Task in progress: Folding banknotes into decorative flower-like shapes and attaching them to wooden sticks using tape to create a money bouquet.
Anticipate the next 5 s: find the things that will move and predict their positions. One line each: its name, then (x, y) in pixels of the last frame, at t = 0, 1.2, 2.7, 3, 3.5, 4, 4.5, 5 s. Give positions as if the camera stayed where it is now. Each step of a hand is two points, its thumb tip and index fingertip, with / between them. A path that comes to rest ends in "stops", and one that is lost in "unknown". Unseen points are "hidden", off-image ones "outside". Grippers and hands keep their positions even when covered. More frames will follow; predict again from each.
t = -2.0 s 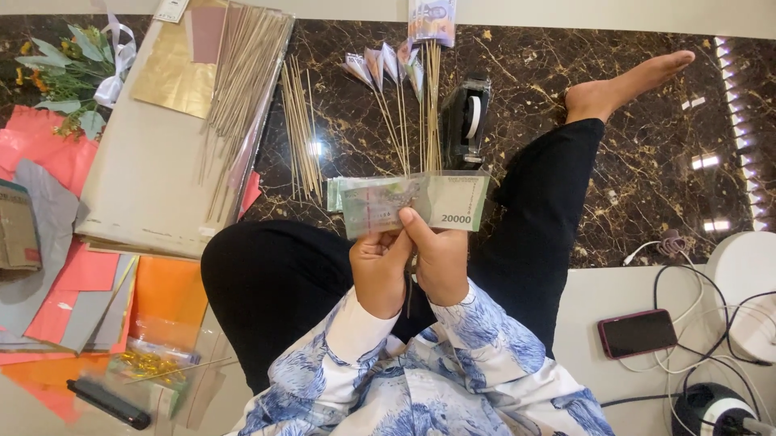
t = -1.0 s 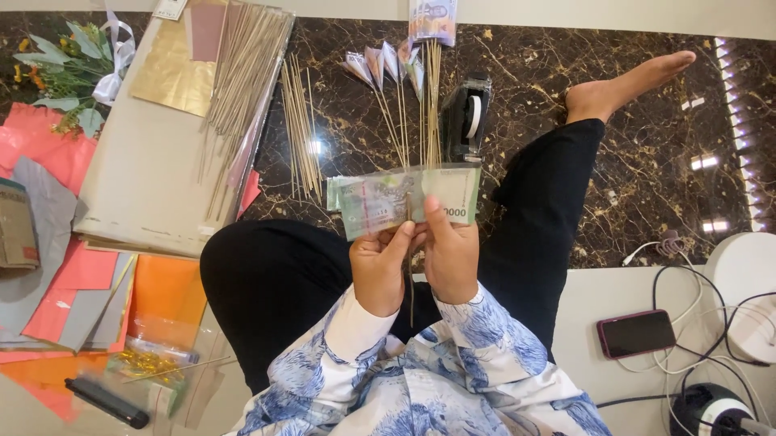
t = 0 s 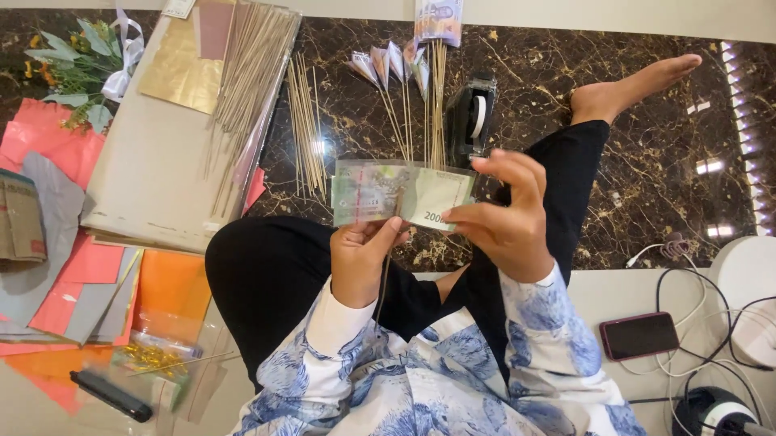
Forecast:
right hand: (438, 219)/(447, 213) (418, 179)/(428, 162) (407, 183)/(411, 175) (414, 181)/(415, 173) (425, 204)/(429, 199) (431, 264)/(439, 237) (434, 193)/(432, 199) (431, 206)/(427, 195)

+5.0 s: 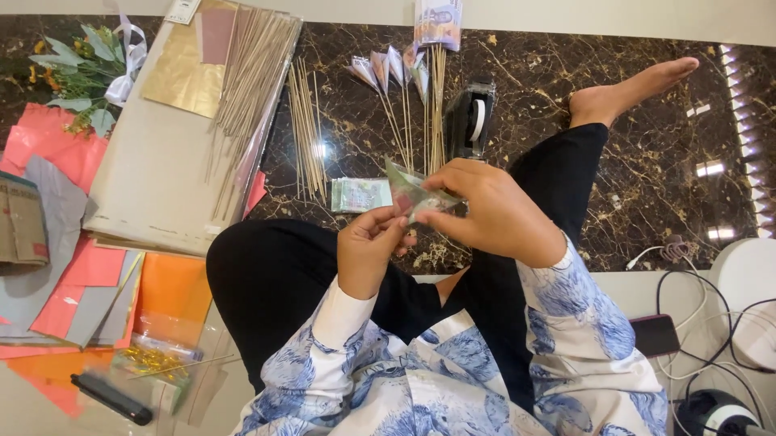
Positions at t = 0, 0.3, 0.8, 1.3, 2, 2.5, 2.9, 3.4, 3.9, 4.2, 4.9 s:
green banknote flower on a wooden stick: (412, 194) (413, 194) (427, 210) (440, 242) (431, 252) (424, 258) (411, 266) (414, 267) (415, 258) stops
left hand: (404, 222)/(400, 210) (415, 228)/(411, 213) (411, 226)/(417, 205) (424, 256)/(422, 223) (415, 243)/(420, 225) (424, 263)/(432, 242) (432, 274)/(436, 251) (430, 284)/(436, 256) (419, 245)/(424, 244) (422, 265)/(423, 244) (423, 264)/(420, 222)
right hand: (432, 205)/(429, 194) (430, 194)/(426, 174) (442, 192)/(427, 189) (424, 232)/(449, 209) (446, 259)/(455, 234) (442, 252)/(433, 240) (427, 279)/(421, 256) (433, 291)/(413, 247) (430, 262)/(427, 250) (427, 273)/(415, 253) (424, 260)/(422, 244)

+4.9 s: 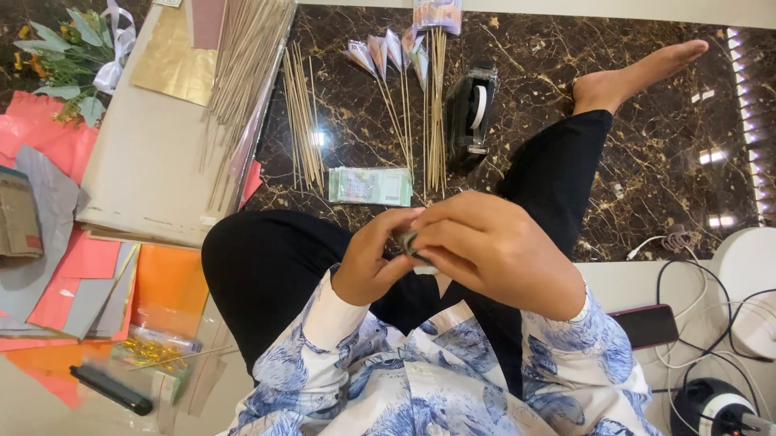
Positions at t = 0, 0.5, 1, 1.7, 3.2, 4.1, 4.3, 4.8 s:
green banknote flower on a wooden stick: (415, 248) (412, 248) (426, 236) (396, 206) (393, 201) (405, 201) stops
left hand: (422, 256)/(419, 214) (427, 254)/(431, 221) (415, 245)/(429, 223) (395, 227)/(417, 220) (390, 221)/(413, 207) (401, 216)/(406, 212) stops
right hand: (424, 255)/(421, 239) (421, 250)/(421, 237) (518, 140)/(509, 135) (478, 151)/(493, 140) (477, 168)/(482, 167) (419, 227)/(426, 214) (416, 223)/(422, 213) (413, 222)/(422, 212)

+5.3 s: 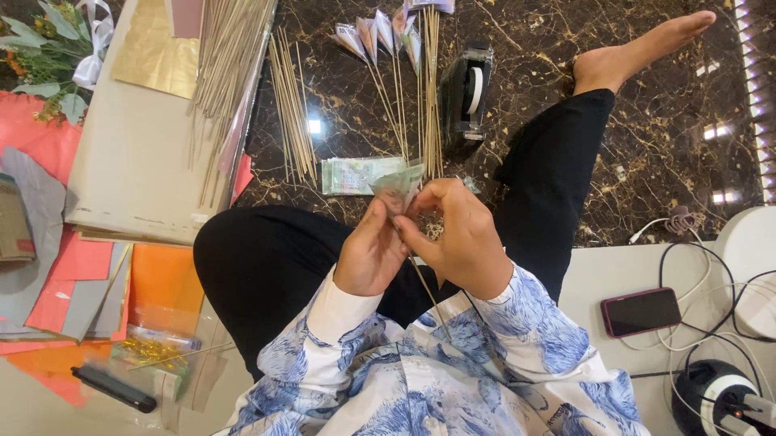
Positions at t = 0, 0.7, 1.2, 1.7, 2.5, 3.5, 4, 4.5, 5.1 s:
green banknote flower on a wooden stick: (398, 191) (396, 191) (401, 206) (398, 190) (435, 242) (421, 240) (415, 222) (329, 156) (396, 36)
left hand: (378, 203)/(398, 200) (376, 201)/(391, 211) (376, 200)/(417, 217) (381, 202)/(407, 203) (403, 225)/(415, 204) (409, 236)/(418, 221) (387, 222)/(394, 213) (353, 197)/(353, 183) (343, 188)/(331, 169)
right hand: (399, 215)/(421, 203) (402, 215)/(420, 200) (405, 230)/(425, 183) (428, 180)/(434, 171) (407, 237)/(410, 210) (438, 233)/(431, 243) (431, 223)/(429, 221) (402, 239)/(396, 233) (414, 184)/(416, 175)

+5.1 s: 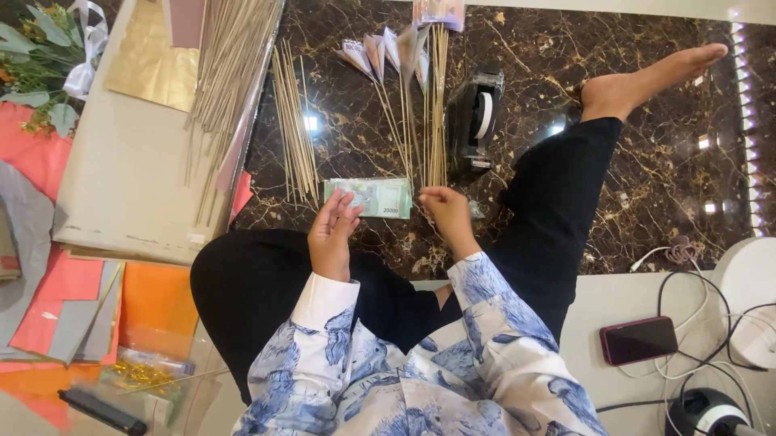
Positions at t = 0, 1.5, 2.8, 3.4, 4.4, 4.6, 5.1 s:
green banknote flower on a wooden stick: (407, 51) (433, 60) stops
green 20000 banknote: (369, 197) (364, 195) (364, 200) (363, 192) (381, 218) stops
left hand: (350, 210)/(337, 190) (332, 212)/(308, 200) (348, 194)/(340, 191) (365, 203)/(360, 195) (313, 171)/(310, 158) (310, 169)/(306, 160) (317, 171)/(308, 172)
right hand: (420, 201)/(422, 192) (385, 216)/(386, 198) (393, 210)/(397, 208) (373, 215)/(377, 207) (392, 220)/(395, 209) stops

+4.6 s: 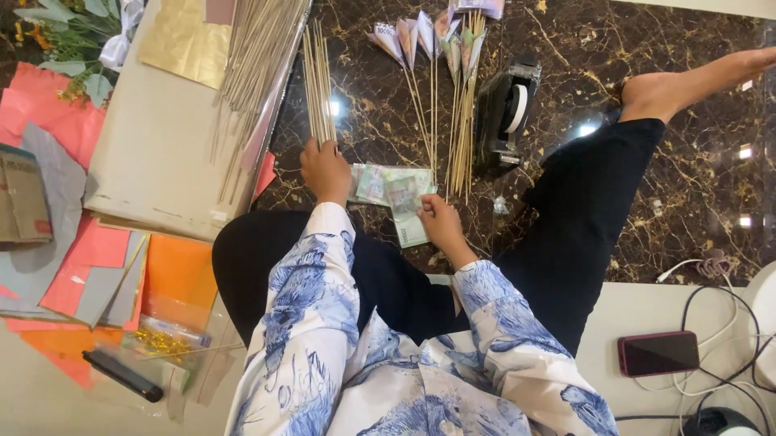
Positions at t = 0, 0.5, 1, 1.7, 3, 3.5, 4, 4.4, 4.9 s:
green 20000 banknote: (406, 211) (407, 212) (409, 211) (449, 226) (429, 188) (427, 182) (423, 179) (421, 178) (434, 203)
thin wooden stick: hidden hidden hidden (486, 165) (448, 266) (439, 266) stops
left hand: (339, 155)/(335, 146) (345, 158)/(336, 158) (342, 150)/(337, 152) (438, 254)/(436, 233) (426, 214)/(427, 189) (430, 221)/(417, 189) (425, 221)/(409, 190) (421, 224)/(404, 193) (452, 227)/(431, 208)
right hand: (416, 214)/(420, 203) (417, 216)/(420, 205) (419, 212)/(422, 202) (464, 222)/(463, 208) (445, 270)/(443, 257) (442, 270)/(438, 257) (442, 270)/(436, 259) (442, 269)/(434, 257) (449, 268)/(455, 239)

